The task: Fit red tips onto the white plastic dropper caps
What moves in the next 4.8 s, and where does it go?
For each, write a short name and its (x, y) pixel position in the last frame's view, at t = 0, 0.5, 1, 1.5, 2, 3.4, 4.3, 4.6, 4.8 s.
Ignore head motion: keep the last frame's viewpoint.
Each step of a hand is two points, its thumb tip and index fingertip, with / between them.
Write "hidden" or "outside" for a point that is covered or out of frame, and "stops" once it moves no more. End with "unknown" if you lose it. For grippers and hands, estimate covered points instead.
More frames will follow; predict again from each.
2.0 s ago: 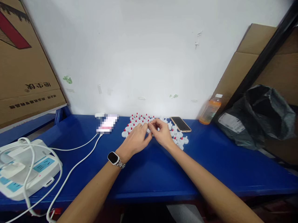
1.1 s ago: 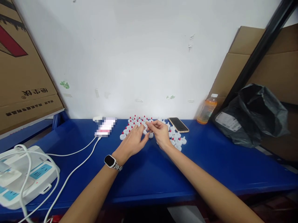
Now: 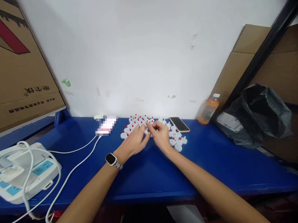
white plastic dropper cap: (146, 128) (141, 125) (141, 115) (141, 116) hidden hidden hidden hidden hidden
small red tip: (146, 122) (143, 120) (141, 111) (142, 112) hidden hidden hidden hidden hidden
white plastic dropper cap: hidden hidden hidden hidden (160, 121) (141, 128) (147, 131) (146, 131) (153, 116)
small red tip: hidden hidden hidden hidden hidden (146, 121) (148, 127) (148, 127) (155, 112)
left hand: (149, 133)/(147, 135) (146, 130)/(143, 123) (141, 128)/(139, 129) (141, 128)/(140, 129) (151, 125)/(150, 128) (142, 132)/(140, 131) (151, 136)/(145, 136) (149, 134)/(147, 130) (149, 132)/(145, 118)
right hand: (147, 123)/(151, 131) (142, 120)/(146, 122) (141, 113)/(140, 114) (140, 113)/(139, 114) (161, 119)/(161, 118) (146, 123)/(146, 125) (148, 126)/(152, 129) (148, 126)/(153, 130) (153, 113)/(156, 115)

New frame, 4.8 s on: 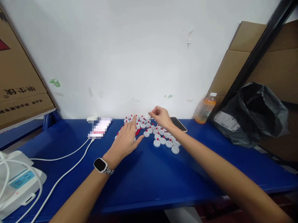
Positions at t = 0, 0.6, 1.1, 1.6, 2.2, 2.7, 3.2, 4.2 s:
white plastic dropper cap: hidden hidden (156, 119) (141, 127) (135, 130) (134, 130) (137, 130) (141, 126)
left hand: (144, 135)/(140, 120) (144, 138)/(142, 137) (151, 127)/(147, 134) (144, 130)/(142, 123) (136, 133)/(136, 128) (135, 133)/(135, 129) (140, 133)/(141, 127) (143, 131)/(144, 123)
right hand: (148, 114)/(151, 116) (148, 116)/(146, 116) (157, 117)/(158, 118) (146, 122)/(145, 126) (141, 128)/(142, 128) (143, 126)/(145, 126) (145, 121)/(147, 125) (146, 120)/(146, 129)

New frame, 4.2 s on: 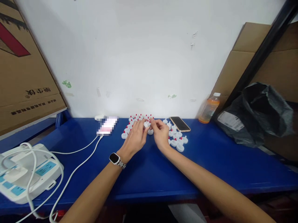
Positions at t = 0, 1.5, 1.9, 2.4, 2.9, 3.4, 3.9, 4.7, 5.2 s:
white plastic dropper cap: hidden hidden (166, 121) (166, 121) (148, 126) (140, 129) (144, 129) (149, 130) (148, 124)
left hand: (149, 129)/(149, 121) (148, 120)/(149, 120) (156, 121)/(153, 121) (158, 117)/(156, 116) (153, 128)/(151, 123) (146, 130)/(145, 129) (148, 130)/(148, 129) (152, 133)/(150, 121) (142, 125)/(140, 114)
right hand: (152, 119)/(151, 127) (155, 117)/(155, 116) (174, 116)/(172, 118) (167, 118)/(166, 119) (152, 120)/(151, 123) (153, 129)/(152, 127) (149, 124)/(151, 126) (148, 126)/(153, 127) (148, 121)/(150, 122)

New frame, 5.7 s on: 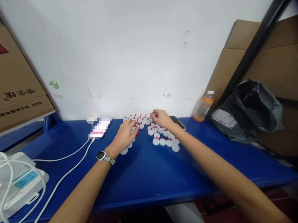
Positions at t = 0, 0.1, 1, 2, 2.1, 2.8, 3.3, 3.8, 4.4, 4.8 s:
white plastic dropper cap: hidden (159, 123) (133, 126) (136, 131) (136, 131) (142, 127) (138, 128) (140, 128) (142, 128) (140, 127)
left hand: (139, 127)/(141, 125) (145, 127)/(146, 126) (136, 128)/(135, 127) (139, 133)/(139, 132) (139, 134)/(140, 132) (144, 137)/(143, 120) (143, 128)/(147, 124) (144, 134)/(139, 119) (144, 136)/(143, 118) (142, 134)/(139, 115)
right hand: (151, 114)/(152, 117) (160, 114)/(159, 117) (141, 122)/(142, 127) (138, 125)/(141, 126) (137, 126)/(141, 127) (139, 128)/(145, 131) (142, 123)/(147, 129) (140, 123)/(141, 125) (142, 127)/(146, 133) (140, 123)/(145, 129)

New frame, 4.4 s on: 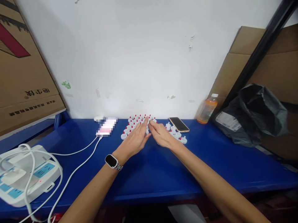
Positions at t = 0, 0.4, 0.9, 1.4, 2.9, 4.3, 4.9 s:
white plastic dropper cap: hidden hidden hidden (168, 125) (139, 128) (153, 122) (148, 123)
left hand: (151, 135)/(150, 118) (148, 133)/(146, 116) (141, 128)/(142, 127) (161, 125)/(160, 126) (141, 130)/(141, 128) (144, 128)/(144, 123) (146, 131)/(146, 129)
right hand: (148, 126)/(152, 132) (146, 123)/(151, 128) (147, 125)/(144, 126) (169, 121)/(169, 121) (144, 131)/(145, 132) (153, 119)/(153, 120) (149, 120)/(148, 120)

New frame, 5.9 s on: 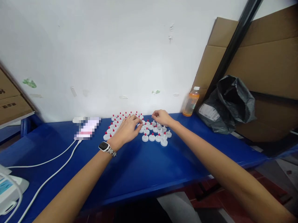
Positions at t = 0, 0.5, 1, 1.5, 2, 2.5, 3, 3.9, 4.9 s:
white plastic dropper cap: (154, 123) (148, 119) (119, 129) (120, 131) (127, 129) (126, 129) (122, 126) (132, 127) hidden
small red tip: hidden hidden hidden (128, 129) (131, 125) (128, 125) (125, 126) (132, 122) hidden
left hand: (143, 125)/(143, 126) (147, 125)/(143, 114) (120, 132)/(121, 127) (122, 134)/(123, 130) (129, 136)/(130, 126) (129, 136)/(130, 124) (125, 130)/(126, 119) (123, 128)/(128, 129) (156, 121)/(155, 119)
right hand: (153, 118)/(153, 119) (150, 115)/(150, 117) (129, 129)/(129, 128) (128, 130)/(130, 130) (129, 127)/(132, 128) (127, 126)/(131, 128) (125, 128)/(131, 131) (130, 124)/(131, 122) (159, 117)/(160, 120)

